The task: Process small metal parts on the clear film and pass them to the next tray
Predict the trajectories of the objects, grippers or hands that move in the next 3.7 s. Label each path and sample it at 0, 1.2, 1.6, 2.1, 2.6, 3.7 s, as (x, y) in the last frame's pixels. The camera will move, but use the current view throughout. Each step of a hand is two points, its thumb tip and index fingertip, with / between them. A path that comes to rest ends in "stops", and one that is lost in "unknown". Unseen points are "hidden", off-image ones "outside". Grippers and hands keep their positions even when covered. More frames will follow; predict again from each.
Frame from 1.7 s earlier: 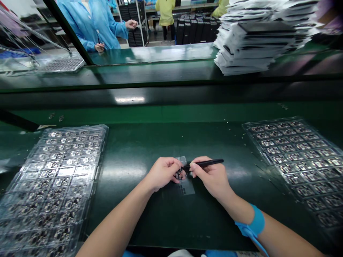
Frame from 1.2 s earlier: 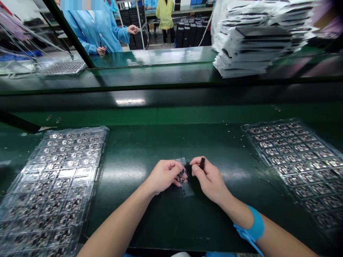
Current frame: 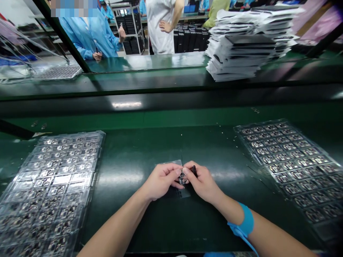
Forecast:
black tweezers: (193, 171) (199, 161) (194, 164) (193, 168) (192, 170) (199, 165)
small metal part: (182, 176) (162, 139) (92, 125) stops
left hand: (184, 171)/(188, 174) (157, 133)/(158, 134) (157, 166)/(157, 161) (33, 237)/(41, 235) (51, 219)/(48, 221) (189, 178)/(187, 176)
right hand: (185, 168)/(184, 175) (191, 160)/(190, 169) (187, 164)/(188, 172) (183, 169)/(187, 176) (181, 171)/(188, 177) (184, 165)/(186, 171)

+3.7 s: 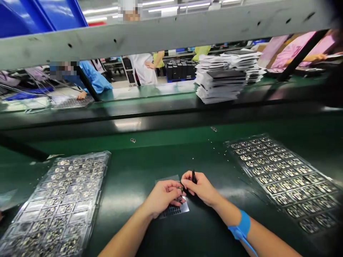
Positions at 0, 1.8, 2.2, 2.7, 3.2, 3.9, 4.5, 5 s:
black tweezers: (193, 178) (193, 174) (189, 188) (176, 196) (176, 198) (177, 197) (190, 185) (193, 179)
small metal part: (182, 190) hidden (169, 186) (167, 188) (168, 188) (167, 189) (167, 190) (171, 191)
left hand: (185, 190)/(184, 190) (179, 187)/(174, 189) (172, 177)/(171, 181) (170, 180)/(170, 183) (171, 180)/(171, 183) (170, 181)/(171, 183) (172, 181)/(173, 185) (174, 182)/(176, 187)
right hand: (180, 179)/(183, 184) (183, 172)/(184, 179) (180, 188)/(179, 192) (168, 201)/(167, 202) (168, 202)/(167, 205) (168, 202)/(168, 204) (179, 188)/(180, 190) (182, 182)/(183, 184)

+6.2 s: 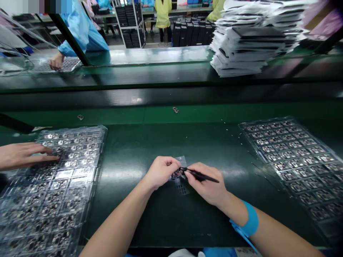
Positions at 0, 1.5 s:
black tweezers: (199, 175) (204, 169)
small metal part: (177, 173) (185, 169)
left hand: (181, 164)/(182, 170) (188, 164)/(190, 163)

